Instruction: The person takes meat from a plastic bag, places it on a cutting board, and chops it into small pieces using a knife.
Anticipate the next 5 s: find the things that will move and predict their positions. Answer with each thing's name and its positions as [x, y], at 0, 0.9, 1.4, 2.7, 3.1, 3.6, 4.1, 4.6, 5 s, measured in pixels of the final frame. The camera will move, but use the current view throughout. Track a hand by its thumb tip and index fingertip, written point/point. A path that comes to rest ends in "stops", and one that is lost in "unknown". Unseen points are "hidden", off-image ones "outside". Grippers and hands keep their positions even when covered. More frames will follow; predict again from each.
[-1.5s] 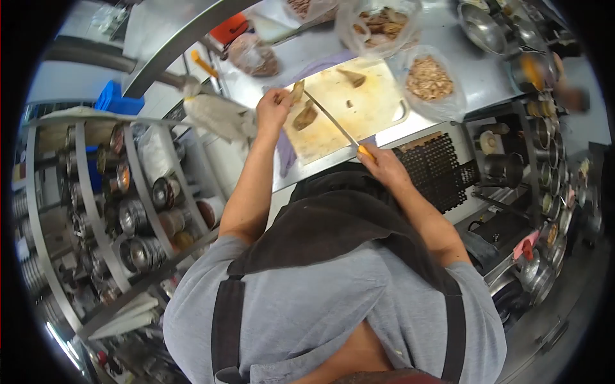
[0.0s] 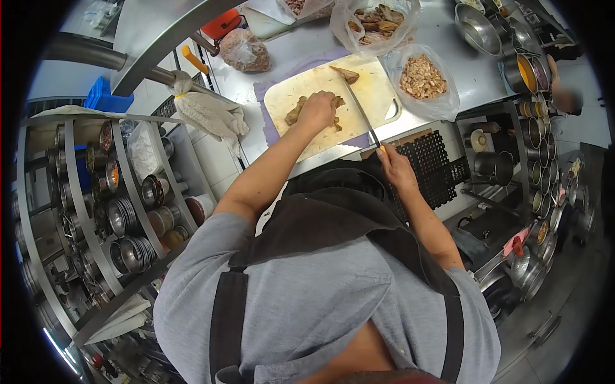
long knife with yellow handle: [365, 118] [368, 121] [365, 120] [366, 120] [365, 117] [344, 114] [336, 100] [334, 102] [329, 90]
flat strip of cooked meat: [334, 103] [338, 114] [333, 113] [339, 114] stops
left hand: [334, 101]/[332, 98] [343, 105]/[345, 102] [336, 103]/[335, 98] [339, 117]/[342, 106] [329, 111]/[330, 105] [335, 118]/[336, 112] stops
right hand: [380, 148]/[382, 144] [381, 150]/[381, 146] [379, 150]/[379, 147] [381, 150]/[382, 148] [382, 145]/[381, 149] [366, 138]/[368, 135] [356, 122]/[357, 122] [355, 124]/[357, 124] [348, 113]/[351, 114]

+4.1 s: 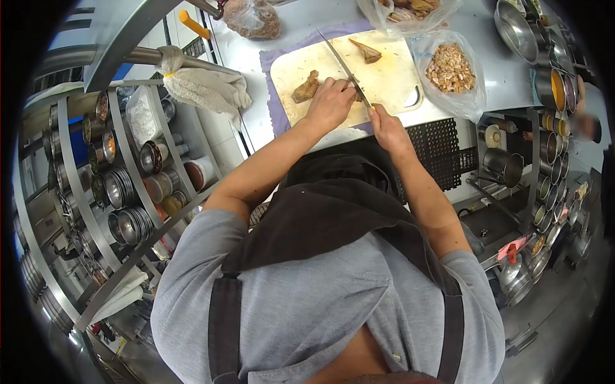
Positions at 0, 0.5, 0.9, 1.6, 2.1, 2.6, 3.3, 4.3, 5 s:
long knife with yellow handle: [353, 80] [350, 82] [346, 67] [340, 73] [347, 89] [338, 72] [334, 53] [346, 81] [341, 79]
flat strip of cooked meat: [355, 93] [353, 95] [354, 92] [347, 93] [342, 94] [342, 94] [340, 85] stops
left hand: [351, 96]/[352, 92] [351, 98]/[352, 91] [349, 97]/[351, 90] [338, 90]/[339, 82] [333, 87]/[333, 80] [335, 86]/[335, 83] [336, 86]/[334, 80] [368, 42]/[360, 39] [353, 39]/[347, 38]
right hand: [372, 107]/[373, 106] [371, 109]/[373, 109] [365, 97]/[367, 96] [361, 102]/[365, 102] [367, 117]/[370, 117] [359, 103]/[363, 104] [352, 85]/[356, 83] [361, 113]/[366, 103] unknown

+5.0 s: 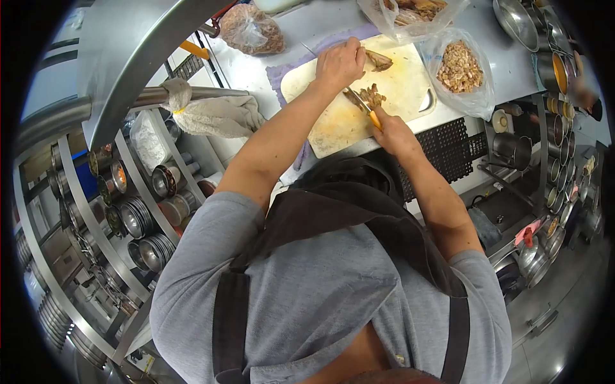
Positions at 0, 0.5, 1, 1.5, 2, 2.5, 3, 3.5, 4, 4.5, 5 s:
long knife with yellow handle: [354, 90] [350, 89] [346, 94] [358, 87] [377, 96] [373, 95] [365, 95] [361, 95] [373, 94] [359, 93] [340, 70]
left hand: [363, 48]/[356, 47] [363, 46]/[357, 44] [354, 50]/[349, 49] [353, 50]/[352, 46] [352, 103]/[351, 100] [353, 108]/[352, 100] [356, 111]/[353, 99] [356, 105]/[351, 97] [354, 105]/[349, 99] stops

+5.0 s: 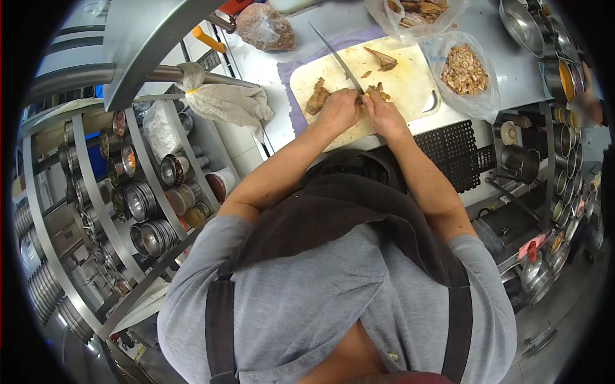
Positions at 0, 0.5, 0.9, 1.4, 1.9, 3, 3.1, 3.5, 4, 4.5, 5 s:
long knife with yellow handle: [346, 68] [362, 98] [349, 74] [351, 88] [353, 92] [344, 86] [345, 86] [390, 72] [385, 80] [374, 80] [386, 76]
flat strip of cooked meat: [357, 98] [358, 99] [360, 100] [358, 100] [357, 104] [358, 103] [359, 101] [375, 98] stops
left hand: [357, 100]/[356, 97] [355, 101]/[353, 98] [357, 102]/[355, 97] [353, 103]/[351, 99] [352, 105]/[351, 101] [352, 102]/[348, 103] [353, 104]/[349, 104] [365, 90]/[370, 87] [365, 102]/[365, 94] [365, 97]/[370, 87] [365, 84]/[363, 76]
right hand: [366, 97]/[370, 92] [388, 130]/[390, 130] [371, 102]/[373, 101] [373, 116]/[376, 117] [376, 121]/[380, 121] [368, 114]/[372, 115] [370, 113]/[374, 113] [409, 107]/[410, 105] [404, 118]/[405, 116] [392, 116]/[394, 115] [402, 112]/[403, 111]

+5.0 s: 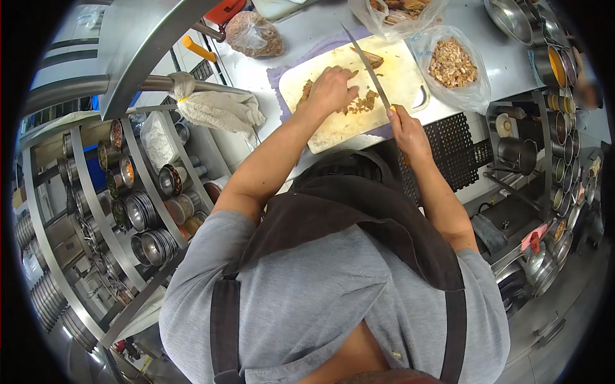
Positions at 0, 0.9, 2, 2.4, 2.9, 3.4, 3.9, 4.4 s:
long knife with yellow handle: [373, 74] [358, 92] [350, 90] [340, 81] [347, 86] [336, 72] [337, 72] [332, 60]
flat strip of cooked meat: [361, 101] [357, 101] [351, 103] [352, 103] [347, 100] stops
left hand: [353, 84]/[350, 77] [348, 96]/[346, 90] [343, 96]/[341, 91] [343, 94]/[341, 94] [341, 95]/[339, 95] [337, 87]/[336, 86] stops
right hand: [390, 109]/[392, 108] [380, 124]/[383, 124] [377, 120]/[382, 120] [366, 107]/[370, 107] [371, 113]/[376, 113] [358, 98]/[363, 100] [357, 98]/[363, 100] [353, 86]/[358, 89]

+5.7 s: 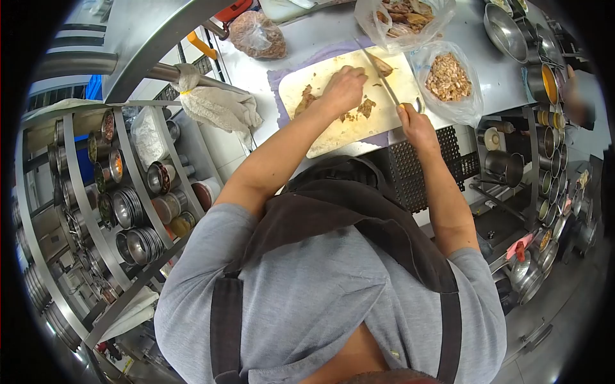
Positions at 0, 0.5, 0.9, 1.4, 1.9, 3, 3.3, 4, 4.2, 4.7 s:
long knife with yellow handle: [384, 84] [372, 95] [368, 91] [364, 80] [357, 82] [352, 81] [349, 75] [387, 102] [371, 106] [389, 111]
thick chunk of cooked meat: [305, 102] [305, 102] [305, 102] [305, 102] [305, 102] [305, 102] [305, 102] [304, 101] [312, 101] [334, 106]
left hand: [358, 83]/[362, 80] [364, 110]/[365, 100] [366, 105]/[365, 99] [365, 105]/[364, 100] [361, 104]/[361, 100] [353, 95]/[352, 93] [354, 93]/[353, 93] [313, 103]/[305, 92] [321, 109]/[315, 87] [335, 112]/[341, 94]
right hand: [398, 106]/[401, 106] [390, 125]/[393, 124] [389, 120]/[392, 121] [382, 109]/[385, 109] [377, 110]/[380, 112] [370, 109]/[374, 111] [366, 104]/[371, 106] [403, 139]/[405, 141] [385, 144]/[390, 141] [400, 151]/[403, 149]

